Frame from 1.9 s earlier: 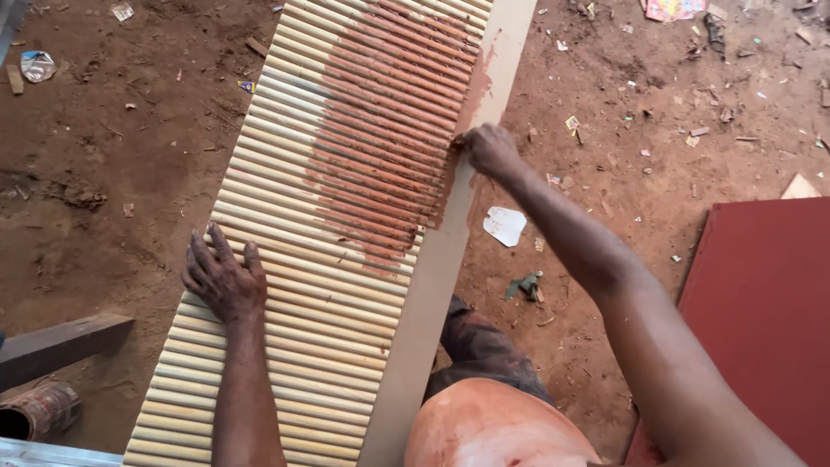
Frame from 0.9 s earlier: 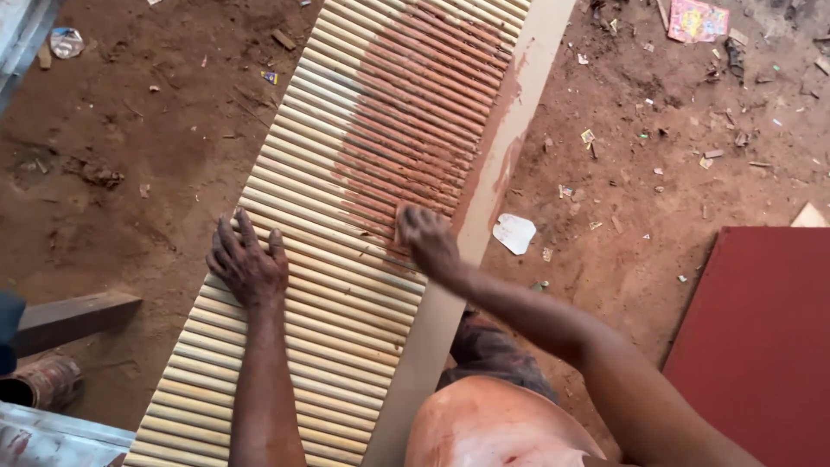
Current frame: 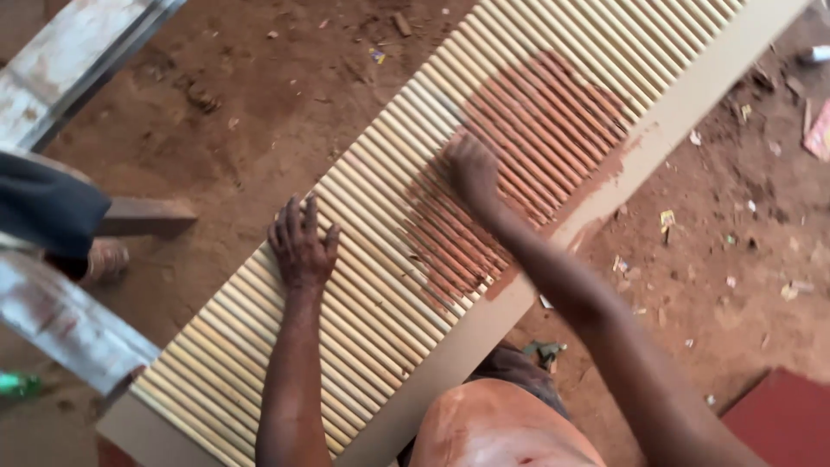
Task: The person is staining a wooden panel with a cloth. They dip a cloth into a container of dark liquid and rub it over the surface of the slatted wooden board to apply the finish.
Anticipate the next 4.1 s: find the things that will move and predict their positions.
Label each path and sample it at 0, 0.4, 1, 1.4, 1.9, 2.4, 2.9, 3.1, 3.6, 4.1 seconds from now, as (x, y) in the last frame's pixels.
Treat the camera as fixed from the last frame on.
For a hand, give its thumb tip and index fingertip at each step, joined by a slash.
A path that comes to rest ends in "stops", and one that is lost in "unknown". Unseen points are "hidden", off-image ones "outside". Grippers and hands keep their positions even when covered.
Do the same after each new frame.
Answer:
flat brown scraper: (458, 137) (456, 124) (418, 191) (338, 356) (315, 397) (317, 410) (225, 434) (110, 444) (56, 388) (131, 373)
left hand: (337, 223)/(310, 194) (333, 227)/(301, 199) (210, 343)/(167, 334) (183, 424)/(132, 428) (179, 426)/(129, 428) (165, 444)/(121, 434) (169, 453)/(125, 431) (69, 421)/(54, 419) (33, 329)/(41, 338) (96, 283)/(96, 288)
right hand: (453, 145)/(461, 133) (444, 150)/(447, 128) (422, 210)/(427, 213) (351, 358)/(336, 352) (331, 404)/(316, 398) (329, 425)/(325, 415) (230, 443)/(222, 434) (125, 460)/(95, 445) (55, 406)/(57, 385) (124, 376)/(133, 363)

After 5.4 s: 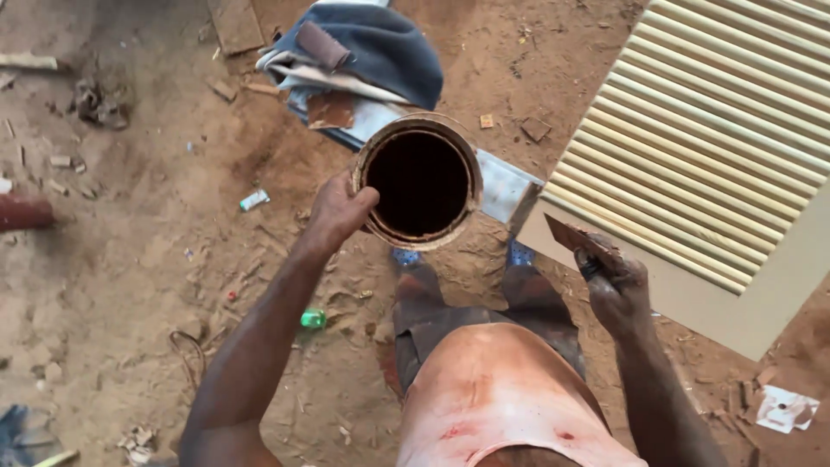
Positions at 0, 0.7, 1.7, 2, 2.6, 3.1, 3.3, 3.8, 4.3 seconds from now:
flat brown scraper: (580, 241) hidden hidden (438, 184) (599, 181) (766, 57) (730, 111) (765, 59) (703, 138)
open tin can of brown stain: (418, 182) (432, 170) (441, 166) (443, 165) (407, 172) stops
left hand: (371, 192)/(375, 182) (372, 169)/(369, 150) (371, 170)/(368, 151) (372, 172)/(366, 153) (354, 184)/(347, 171) (349, 218)/(354, 200) (433, 287)/(416, 220) (612, 63)/(590, 46) (675, 9)/outside
right hand: (583, 256)/(582, 238) (425, 160)/(428, 156) (462, 191)/(460, 187) (440, 186)/(442, 180) (612, 195)/(601, 173) (765, 89)/(781, 49) (715, 140)/(745, 106) (789, 72)/(782, 40) (711, 140)/(698, 136)

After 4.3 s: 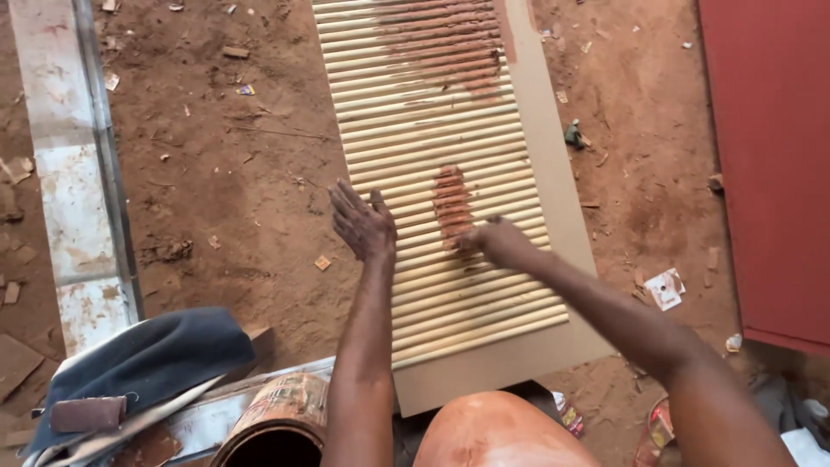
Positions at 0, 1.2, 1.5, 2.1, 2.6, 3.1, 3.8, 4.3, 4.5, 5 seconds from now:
flat brown scraper: (463, 243) (431, 151) (454, 245) (452, 156) (437, 112) (473, 241) (415, 120) (459, 256) (458, 200) (463, 158)
left hand: (375, 189)/(338, 181) (384, 187)/(351, 172) (384, 190)/(351, 175) (384, 190)/(350, 176) (383, 189)/(350, 175) (385, 189)/(351, 175) (386, 188)/(352, 175) (382, 193)/(351, 178) (386, 187)/(355, 176) (382, 190)/(348, 174)
right hand: (468, 241)/(459, 241) (446, 159)/(430, 144) (474, 254)/(452, 239) (469, 149)/(447, 140) (453, 113)/(444, 115) (485, 239)/(467, 238) (421, 127)/(411, 125) (473, 267)/(451, 256) (468, 212)/(449, 203) (468, 167)/(457, 157)

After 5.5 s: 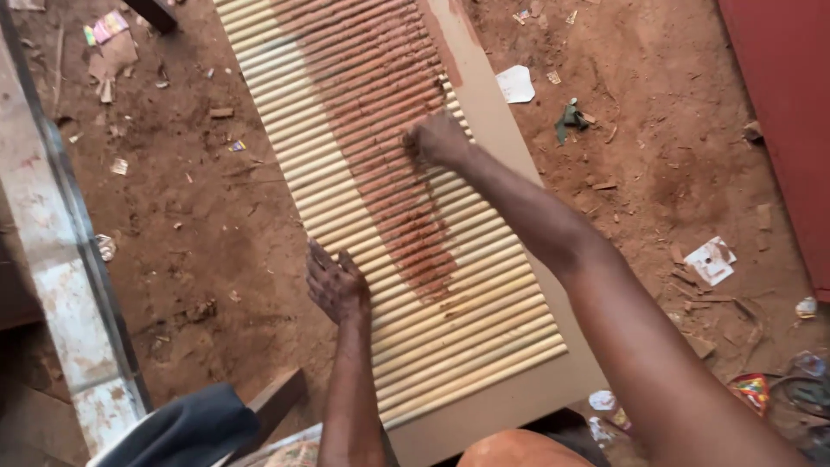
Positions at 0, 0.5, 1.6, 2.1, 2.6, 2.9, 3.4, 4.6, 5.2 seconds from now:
flat brown scraper: (411, 141) (464, 277) (431, 126) (416, 76) (469, 222) (496, 275) (456, 214) (431, 205) (452, 150)
right hand: (416, 153)/(410, 147) (483, 276)/(455, 271) (443, 123)/(431, 131) (429, 87)/(424, 85) (471, 220)/(456, 211) (508, 277)/(487, 270) (462, 210)/(445, 206) (433, 202)/(430, 200) (452, 146)/(441, 149)

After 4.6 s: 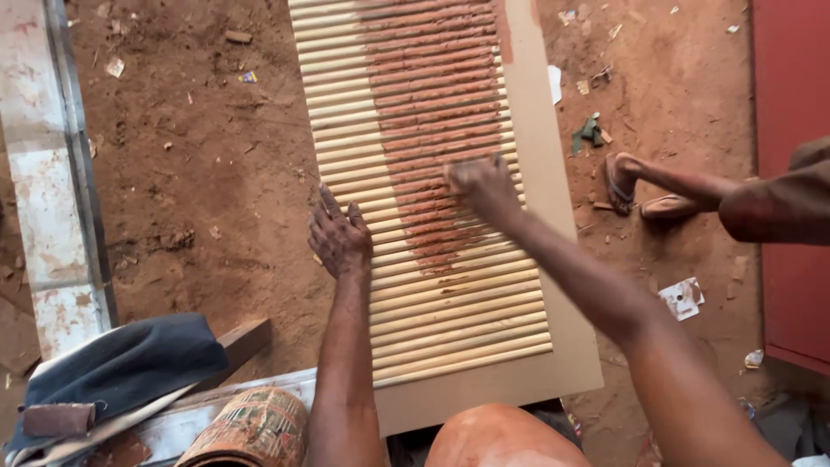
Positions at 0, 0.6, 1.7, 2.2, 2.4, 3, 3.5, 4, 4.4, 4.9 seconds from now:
flat brown scraper: (453, 178) (487, 126) (471, 275) (463, 301) (449, 289) outside outside (266, 460) outside (441, 205)
open tin can of brown stain: (249, 431) (249, 431) (249, 431) (249, 431) (249, 431) (249, 431) (259, 441) (260, 439) (263, 440) (245, 443)
left hand: (353, 203)/(319, 186) (351, 204)/(320, 187) (351, 205)/(319, 188) (377, 315)/(350, 294) (380, 325)/(353, 306) (359, 463)/(343, 446) outside outside outside (379, 391)/(347, 383)
right hand: (456, 175)/(452, 172) (489, 122)/(476, 123) (490, 281)/(470, 271) (482, 306)/(460, 293) (462, 296)/(448, 291) outside (293, 404)/(296, 405) (259, 454)/(264, 461) (256, 466)/outside (454, 222)/(436, 204)

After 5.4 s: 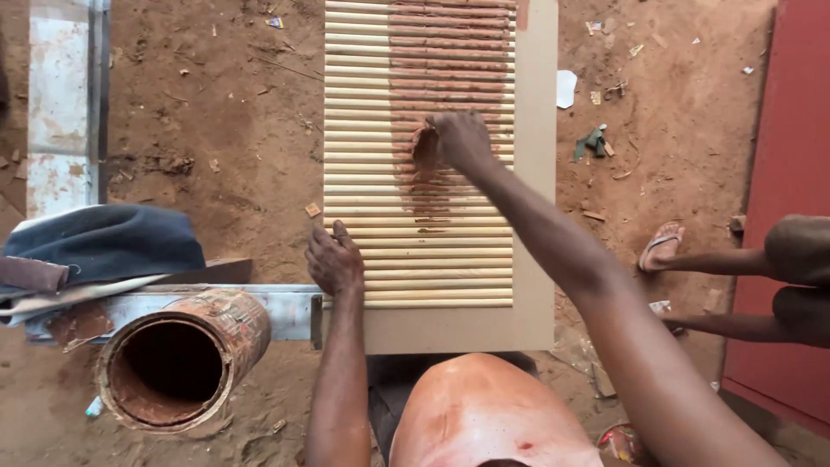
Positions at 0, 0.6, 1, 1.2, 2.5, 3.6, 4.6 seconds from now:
flat brown scraper: (427, 144) (433, 139) outside (368, 53) (360, 4) (384, 13) outside
left hand: (339, 222)/(320, 229) (333, 173)/(315, 177) (330, 132)/(316, 141) (330, 131)/(317, 139) (324, 94)/(316, 104) stops
right hand: (441, 130)/(429, 127) (442, 131)/(437, 127) outside (384, 59)/(365, 47) (369, 7)/(363, 14) (395, 18)/(380, 21) outside

